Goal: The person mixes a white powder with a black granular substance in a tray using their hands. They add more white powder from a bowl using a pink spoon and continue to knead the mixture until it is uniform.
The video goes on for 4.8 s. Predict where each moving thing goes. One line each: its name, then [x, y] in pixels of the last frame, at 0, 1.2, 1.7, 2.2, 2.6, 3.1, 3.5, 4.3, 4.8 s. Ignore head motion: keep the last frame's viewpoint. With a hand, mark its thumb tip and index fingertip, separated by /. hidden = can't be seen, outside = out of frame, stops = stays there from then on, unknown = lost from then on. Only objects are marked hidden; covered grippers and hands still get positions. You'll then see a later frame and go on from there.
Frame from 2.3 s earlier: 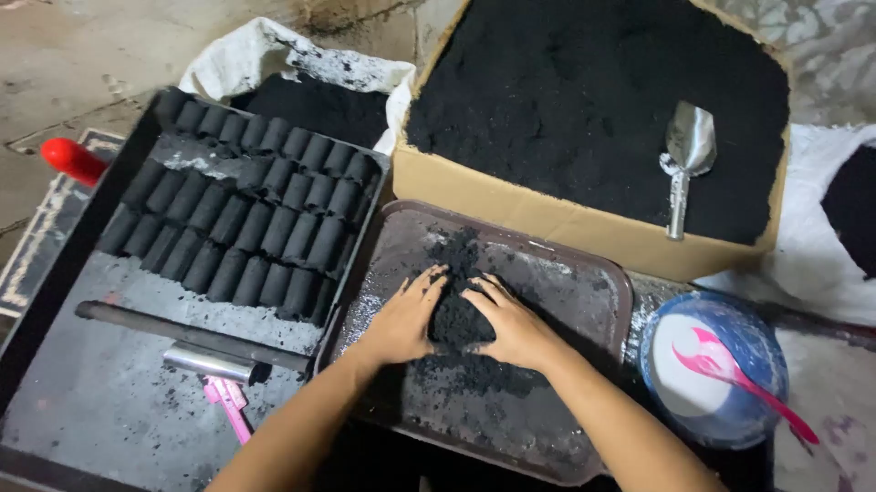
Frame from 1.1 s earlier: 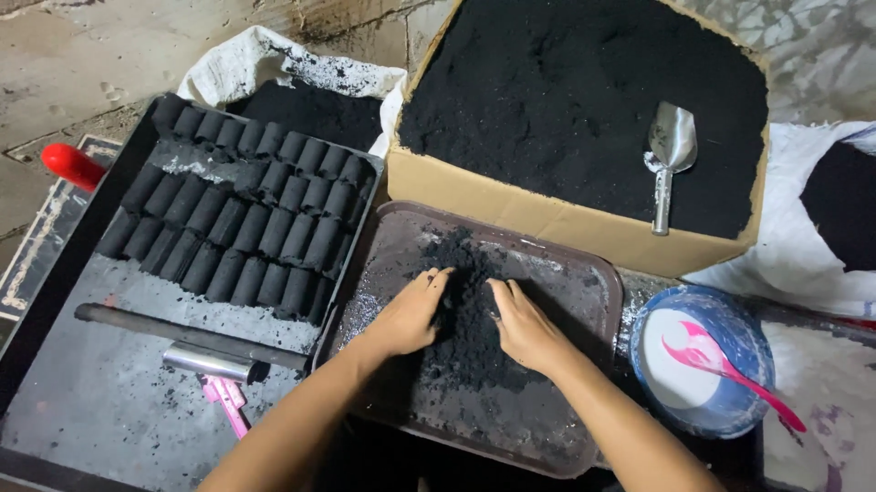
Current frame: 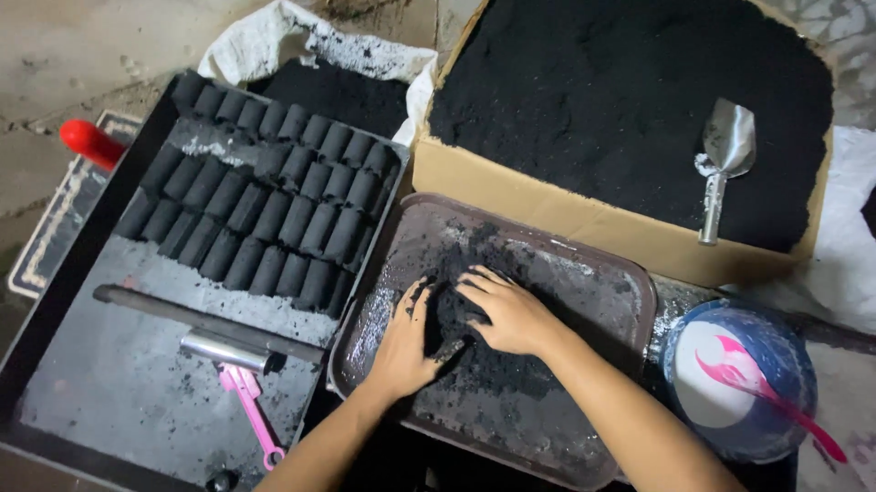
clump of damp black mixture: [454, 314] [497, 284] [512, 302] [506, 305] [504, 311] stops
left hand: [460, 343]/[433, 287] [517, 281]/[511, 291] [509, 281]/[500, 279] [490, 280]/[491, 248] [505, 297]/[499, 254] [468, 294]/[484, 280] [470, 311]/[465, 321] [453, 258]/[514, 258] [487, 279]/[522, 278]
right hand: [471, 322]/[458, 292] [519, 285]/[512, 279] [544, 277]/[545, 273] [529, 278]/[529, 274] [525, 309]/[547, 280] [546, 306]/[550, 292] [534, 314]/[529, 337] [520, 333]/[528, 290] [517, 335]/[527, 305]

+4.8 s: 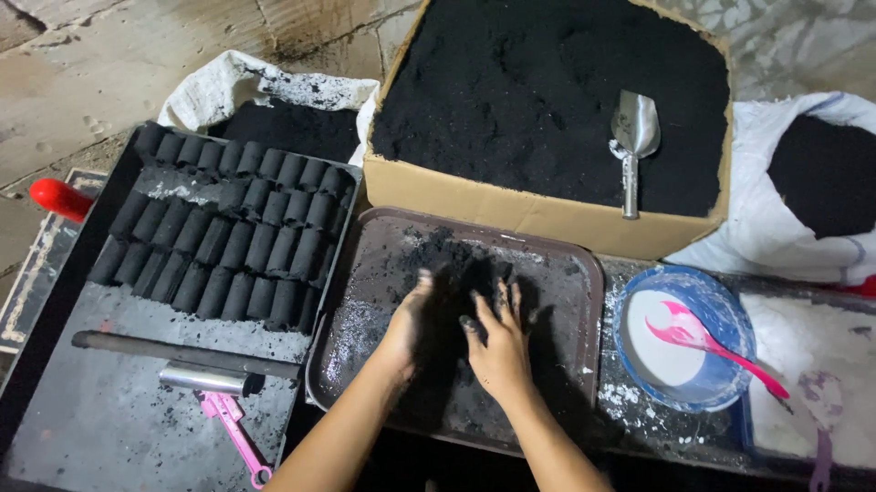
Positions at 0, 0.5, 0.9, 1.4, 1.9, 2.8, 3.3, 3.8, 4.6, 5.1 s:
blue plastic bowl: [683, 338] [683, 338] [683, 338] [683, 338] [689, 341] [522, 296] [457, 311] [448, 319] [442, 304] [445, 283]
pink plastic spoon: [712, 347] [712, 347] [712, 347] [712, 347] [721, 351] [569, 280] [515, 289] [513, 303] [507, 306] [482, 237]
clump of damp black mixture: [449, 301] [465, 298] [490, 303] [447, 406] stops
left hand: [427, 270]/[462, 267] [436, 317]/[440, 268] [495, 315]/[502, 304] [604, 330]/[596, 322] [651, 345]/[639, 335] [453, 332]/[437, 305] [370, 341]/[357, 309] [357, 340]/[338, 305] [361, 347]/[339, 306] [373, 348]/[346, 295]
right hand: [467, 321]/[473, 293] [496, 343]/[500, 304] [546, 369]/[546, 341] [761, 406]/[765, 391] [793, 399]/[789, 385] [606, 313]/[602, 325] [539, 333]/[544, 359] [530, 362]/[539, 367] [525, 402]/[546, 386] [480, 321]/[504, 281]

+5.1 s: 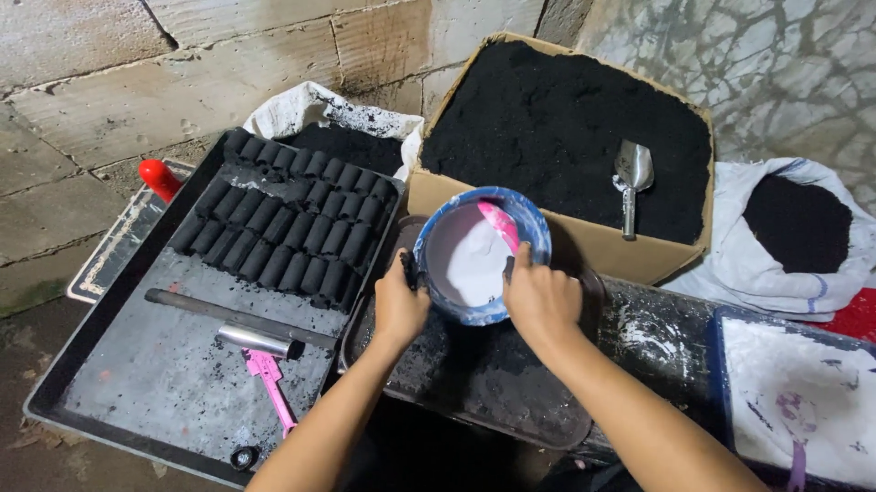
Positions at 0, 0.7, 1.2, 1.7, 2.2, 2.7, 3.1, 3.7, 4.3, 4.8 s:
blue plastic bowl: [480, 256] [468, 241] [467, 237] [469, 224] [463, 228] [466, 235] [466, 238] [464, 228] stops
pink plastic spoon: [508, 232] [462, 273] [518, 234] [514, 221] [498, 233] [488, 256] [473, 276] [504, 213] [465, 247] [460, 273]
left hand: [427, 288]/[408, 250] [422, 277]/[412, 244] [413, 271]/[398, 239] [420, 270]/[390, 229] [417, 275]/[392, 230] [424, 284]/[401, 240] [419, 280]/[396, 240] [409, 274]/[386, 226] [414, 278]/[392, 232] [415, 270]/[392, 235]
right hand: [508, 280]/[528, 254] [481, 312]/[478, 281] [531, 278]/[540, 241] [514, 261]/[532, 234] [504, 270]/[515, 245] [497, 293]/[505, 265] [496, 312]/[491, 284] [515, 251]/[521, 224] [483, 283]/[483, 252] [484, 309]/[477, 279]

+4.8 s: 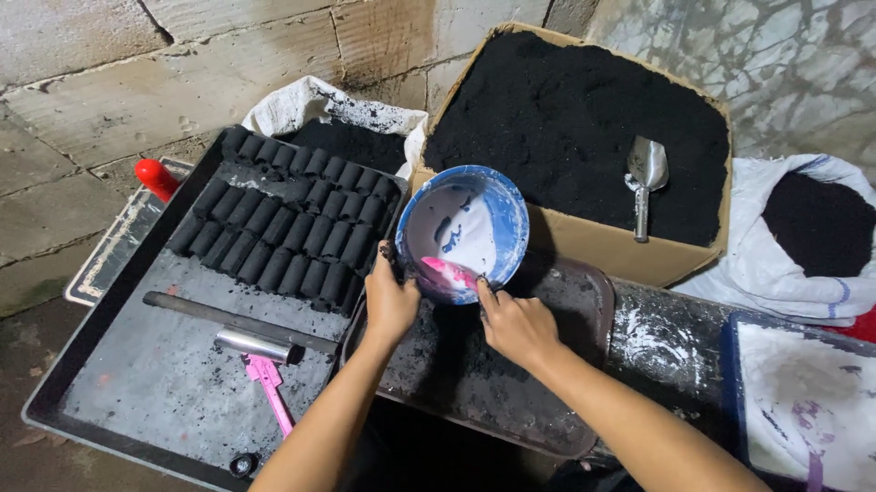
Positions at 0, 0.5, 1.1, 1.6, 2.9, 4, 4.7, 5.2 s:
blue plastic bowl: [463, 235] [478, 219] [479, 211] [467, 200] [486, 198] [479, 201] [467, 203] [454, 221]
pink plastic spoon: [461, 277] [490, 255] [475, 240] [503, 225] [524, 220] [535, 222] [556, 228] [590, 243]
left hand: [414, 276]/[390, 240] [420, 259]/[393, 218] [420, 249]/[411, 216] [406, 247]/[384, 206] [423, 249]/[400, 205] [419, 251]/[390, 208] [417, 248]/[381, 215] [410, 256]/[381, 244]
right hand: [487, 316]/[480, 284] [524, 281]/[508, 255] [520, 254]/[497, 239] [543, 248]/[524, 226] [558, 260]/[547, 230] [572, 263]/[562, 231] [589, 264]/[583, 235] [622, 276]/[610, 251]

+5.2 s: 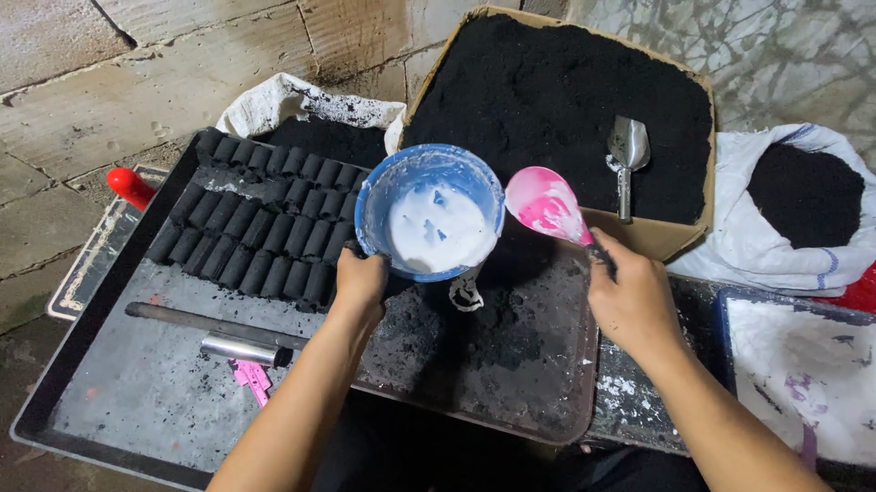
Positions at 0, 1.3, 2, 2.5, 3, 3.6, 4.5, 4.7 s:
blue plastic bowl: [430, 212] [564, 247] [666, 314] [674, 331] stops
pink plastic spoon: [569, 227] [607, 267] [704, 356] stops
clump of damp black mixture: [472, 312] [472, 312] [472, 312] [472, 312] [472, 312] [470, 290] [462, 294] [460, 297]
left hand: [386, 250]/[358, 239] [514, 278]/[495, 258] [621, 339]/[620, 316] [642, 341]/[617, 323] [573, 332]/[556, 316] [454, 324]/[453, 248] [446, 308]/[457, 267] [453, 316]/[462, 278]
right hand: [597, 259]/[585, 234] [653, 302]/[646, 276] [723, 373]/[717, 374] [705, 400]/[703, 403] [717, 419]/[713, 406] [484, 288]/[488, 250] [480, 303]/[476, 268] [469, 320]/[467, 278]

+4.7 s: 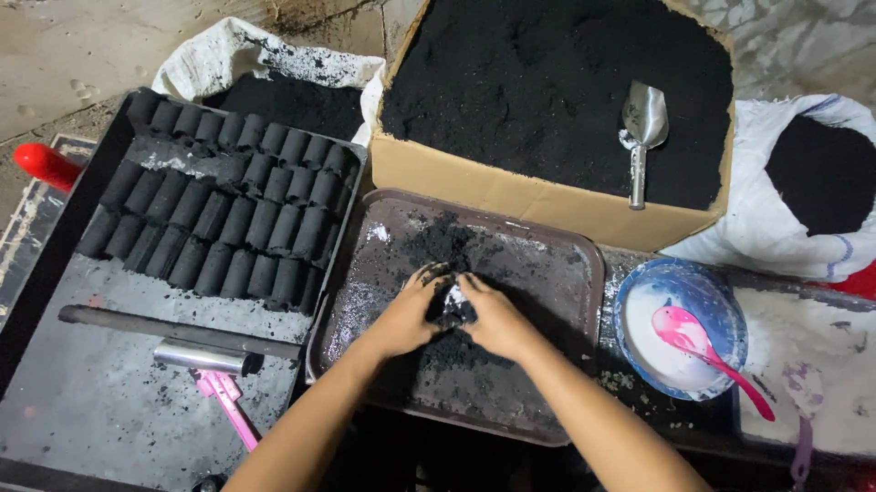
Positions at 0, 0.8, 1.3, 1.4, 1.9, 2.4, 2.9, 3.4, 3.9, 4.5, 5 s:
left hand: [446, 329]/[456, 284] [421, 352]/[439, 298] [432, 320]/[453, 292] [437, 318]/[450, 285] [427, 323]/[431, 290] [408, 361]/[408, 280] [417, 348]/[429, 286] [421, 295]/[418, 279] [425, 324]/[437, 287] [422, 364]/[429, 286] [444, 319]/[458, 279]
right hand: [465, 331]/[461, 281] [484, 339]/[475, 296] [481, 319]/[466, 285] [487, 314]/[476, 281] [482, 313]/[483, 300] [445, 270]/[433, 237] [461, 336]/[438, 293] [470, 301]/[468, 271] [483, 327]/[484, 301] [478, 355]/[488, 289] [485, 313]/[472, 277]

